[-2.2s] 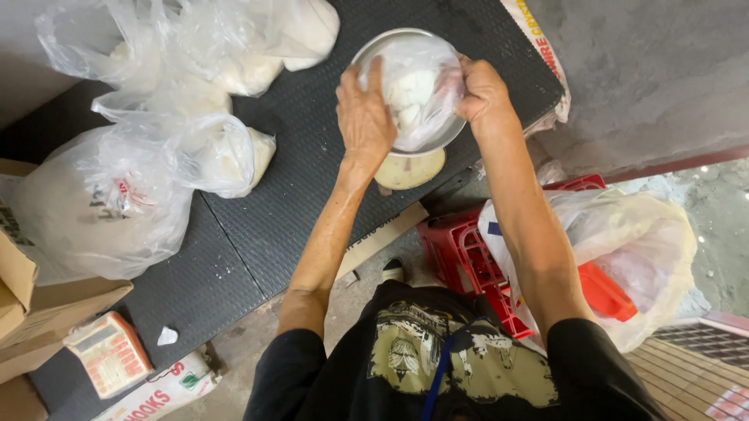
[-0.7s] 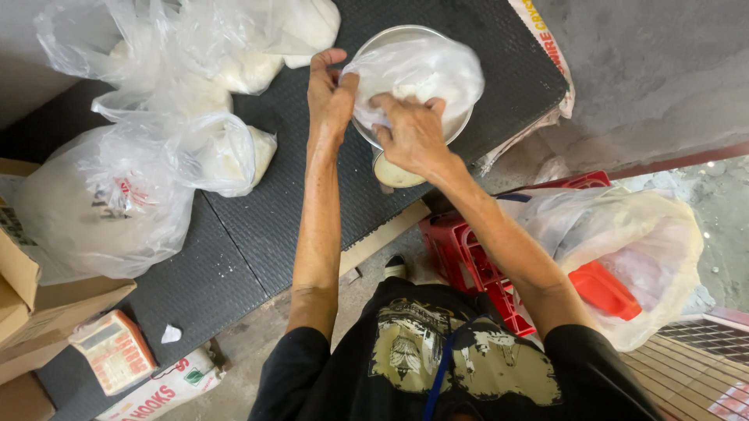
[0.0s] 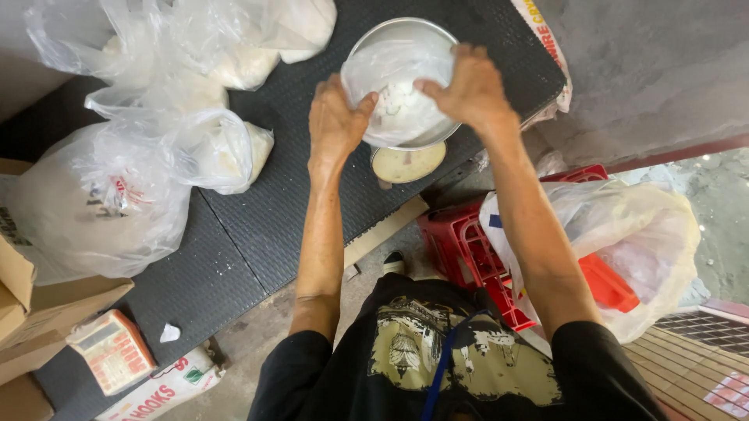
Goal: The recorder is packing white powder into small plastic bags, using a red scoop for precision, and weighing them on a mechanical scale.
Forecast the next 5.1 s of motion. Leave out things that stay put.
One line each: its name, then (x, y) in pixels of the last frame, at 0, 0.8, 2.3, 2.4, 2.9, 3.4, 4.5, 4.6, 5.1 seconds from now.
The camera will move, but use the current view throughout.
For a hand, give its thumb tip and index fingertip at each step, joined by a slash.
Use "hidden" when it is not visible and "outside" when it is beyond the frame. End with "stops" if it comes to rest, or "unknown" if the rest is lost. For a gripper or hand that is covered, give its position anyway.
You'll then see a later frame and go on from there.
small clear plastic bag of white powder: (400, 94) (419, 89) (417, 91) (414, 94) (429, 91) (421, 93) (426, 135) stops
left hand: (371, 95)/(342, 72) (365, 87)/(369, 62) (389, 98)/(395, 90) (374, 106)/(372, 106) (395, 65)/(414, 49) (375, 103)/(371, 107) (498, 209)/(486, 208) (534, 253)/(521, 248) (578, 299)/(600, 270)
right hand: (424, 83)/(456, 49) (489, 57)/(487, 40) (441, 100)/(441, 89) (452, 98)/(463, 87) (436, 153)/(416, 131) (474, 104)/(467, 100) (508, 202)/(523, 205) (555, 245)/(570, 252) (586, 306)/(608, 283)

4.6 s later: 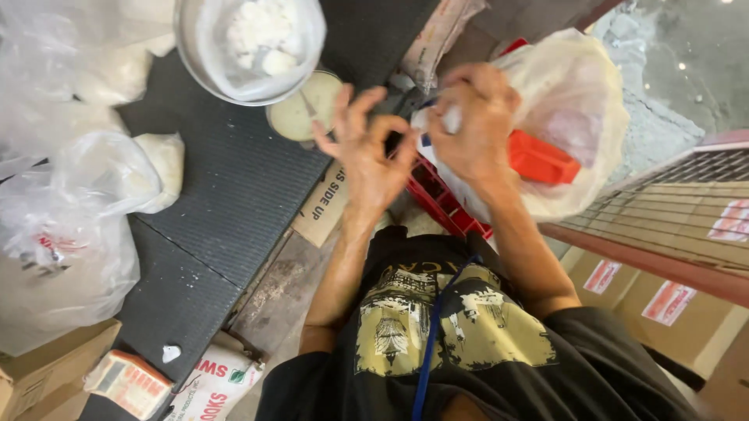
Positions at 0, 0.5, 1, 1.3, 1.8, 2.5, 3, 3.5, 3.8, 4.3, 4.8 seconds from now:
red plastic scoop: (542, 159) (542, 159) (575, 126) (571, 124) (567, 143) hidden hidden (547, 149) (561, 145) (544, 134) (526, 123)
large white plastic-lined powder sack: (541, 126) (541, 126) (531, 122) (549, 128) (546, 124) (576, 122) (582, 127) (538, 114) (516, 109) (518, 115) (518, 120)
left hand: (416, 133)/(403, 134) (503, 161)/(506, 122) (483, 157)/(472, 124) (511, 165)/(510, 128) (483, 164)/(459, 129) (588, 171)/(580, 122) (603, 193)/(623, 138) (494, 135)/(461, 108) (445, 120)/(420, 99) (451, 132)/(422, 108) (435, 120)/(433, 98)
right hand: (433, 115)/(445, 114) (522, 165)/(533, 134) (564, 133)/(560, 122) (545, 131)/(547, 127) (559, 147)/(550, 146) (536, 151)/(531, 144) (535, 156)/(540, 147) (548, 173)/(569, 159) (567, 173)/(592, 163) (559, 158)/(583, 148) (550, 148)/(572, 138)

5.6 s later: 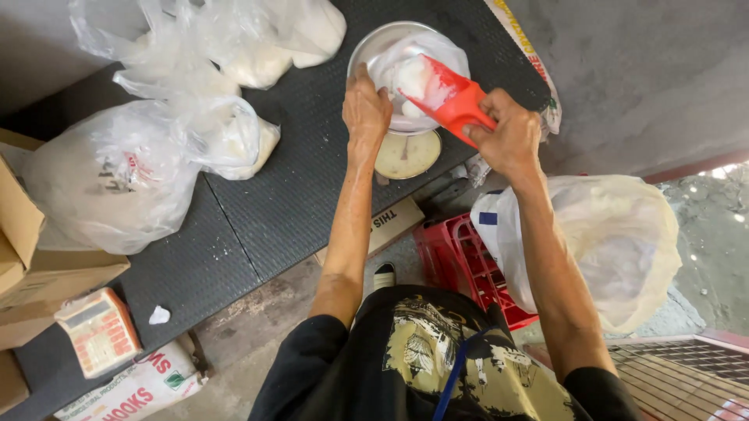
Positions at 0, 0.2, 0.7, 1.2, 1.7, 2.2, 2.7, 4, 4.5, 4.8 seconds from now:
red plastic scoop: (447, 98) (445, 91) (447, 64) (462, 76) (503, 91) (655, 275) (606, 240) (599, 257) (582, 259) (591, 255)
large white plastic-lined powder sack: (588, 248) (588, 248) (588, 248) (588, 248) (588, 248) (588, 248) (591, 230) (605, 234) (600, 231) (587, 229)
left hand: (383, 91)/(356, 63) (381, 73)/(375, 66) (378, 69)/(377, 57) (380, 69)/(371, 52) (380, 75)/(360, 48) (445, 142)/(440, 125) (537, 286)/(539, 284) (554, 306)/(546, 294) (557, 267)/(558, 253) (504, 228)/(494, 183)
right hand: (469, 126)/(486, 110) (461, 108)/(466, 89) (450, 84)/(448, 88) (473, 94)/(469, 100) (525, 127)/(542, 130) (670, 309)/(705, 309) (587, 250)/(588, 249) (599, 267)/(592, 263) (587, 267)/(581, 260) (590, 261)/(581, 257)

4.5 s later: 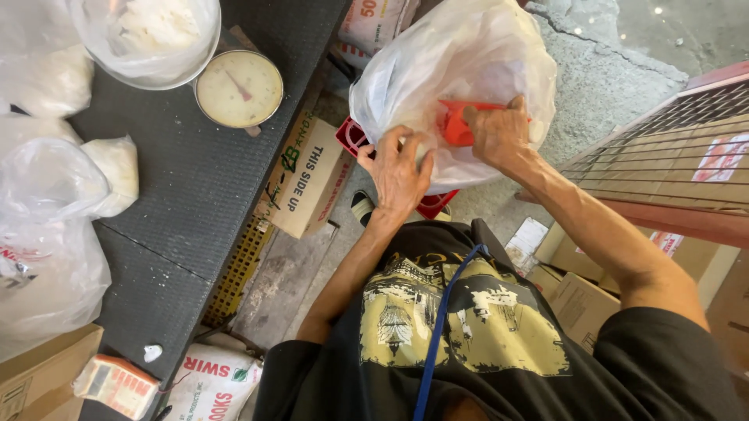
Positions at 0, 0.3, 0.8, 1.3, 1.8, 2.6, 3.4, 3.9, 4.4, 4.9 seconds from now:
small clear plastic bag of white powder: (152, 28) (152, 28) (152, 28) (152, 28) (152, 28) (152, 28) (152, 28) (111, 49) (96, 45) (89, 54)
red plastic scoop: (473, 122) (478, 113) (440, 123) (456, 123) (474, 122) (456, 108) (273, 67) (83, 23) (64, 22) (68, 10)
large white plastic-lined powder sack: (454, 94) (453, 93) (449, 89) (479, 85) (465, 90) (433, 88) (374, 117) stops
left hand: (435, 156)/(428, 141) (380, 143)/(341, 106) (389, 142)/(370, 119) (463, 152)/(449, 115) (446, 130)/(412, 109) (370, 110)/(354, 106) (132, 121)/(113, 108) (63, 83)/(69, 80) (46, 81)/(57, 76) (47, 73)/(40, 64)
right hand: (480, 128)/(473, 123) (479, 120)/(471, 120) (452, 131)/(452, 123) (451, 124)/(452, 113) (475, 134)/(489, 125) (478, 140)/(492, 130) (315, 89)/(321, 72) (105, 23)/(96, 36) (110, 50)/(113, 56) (129, 4)/(117, 18)

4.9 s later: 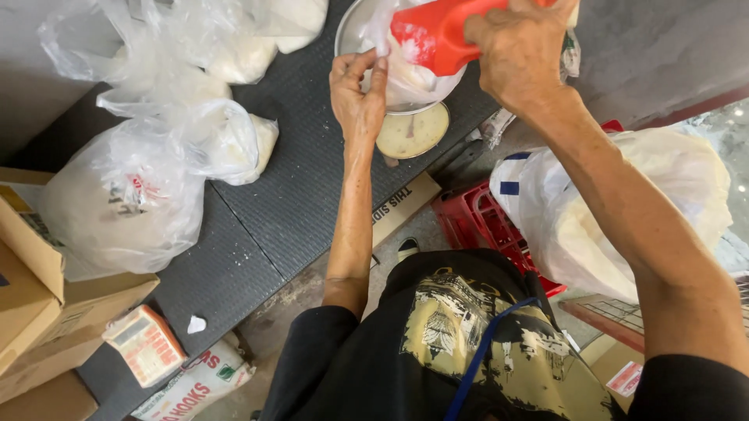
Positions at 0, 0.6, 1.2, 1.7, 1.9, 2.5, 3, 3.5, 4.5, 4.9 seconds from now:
small clear plastic bag of white powder: (400, 56) (393, 54) (397, 53) (421, 13) stops
red plastic scoop: (452, 30) (427, 52) (451, 33) (540, 70) (665, 124) (612, 206) (592, 211) (623, 211) (617, 243) (662, 257)
large white plastic-lined powder sack: (614, 210) (614, 210) (614, 210) (614, 210) (614, 210) (644, 186) (628, 188) (646, 199) (646, 206) (705, 224)
left hand: (382, 62)/(376, 53) (353, 59)/(360, 54) (369, 70)/(367, 57) (378, 89)/(362, 70) (375, 101)/(349, 85) (657, 158)/(684, 93) (684, 149)/(718, 127) (696, 144)/(715, 132) (587, 162)/(595, 152) (729, 179)/outside
right hand: (503, 46)/(488, 52) (474, 53)/(461, 64) (487, 53)/(483, 58) (568, 111)/(587, 109) (683, 164)/(710, 160) (602, 231)/(639, 216) (599, 231)/(612, 223) (633, 218)/(638, 221) (638, 234)/(653, 232) (675, 259)/(682, 266)

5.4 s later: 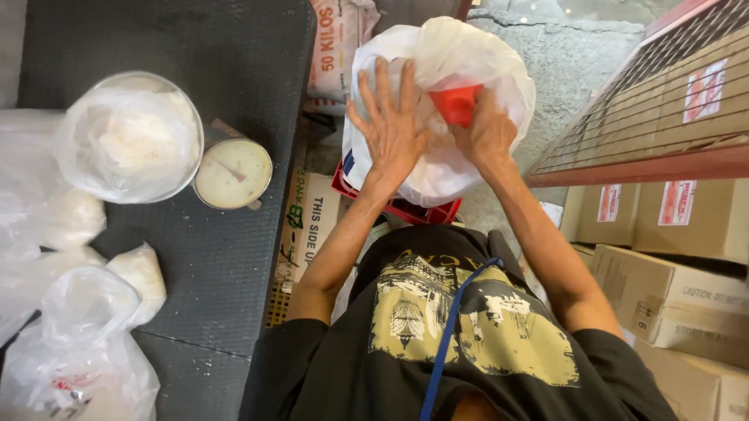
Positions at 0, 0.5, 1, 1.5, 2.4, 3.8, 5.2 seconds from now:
red plastic scoop: (459, 105) (468, 105) (448, 75) (473, 89) (425, 130) (451, 104) (400, 132)
large white plastic-lined powder sack: (438, 112) (420, 102) (403, 95) (408, 101) (407, 117) (410, 127) (374, 149)
left hand: (425, 130)/(406, 64) (333, 135)/(300, 82) (356, 124)/(331, 111) (360, 131)/(349, 130) (380, 153)/(354, 136) (375, 164)/(357, 137) (329, 163)/(318, 152)
right hand: (454, 118)/(485, 91) (458, 112)/(481, 82) (455, 94)/(478, 62) (484, 85)/(475, 82) (437, 142)/(434, 129) (468, 117)/(478, 107) (432, 150)/(442, 137)

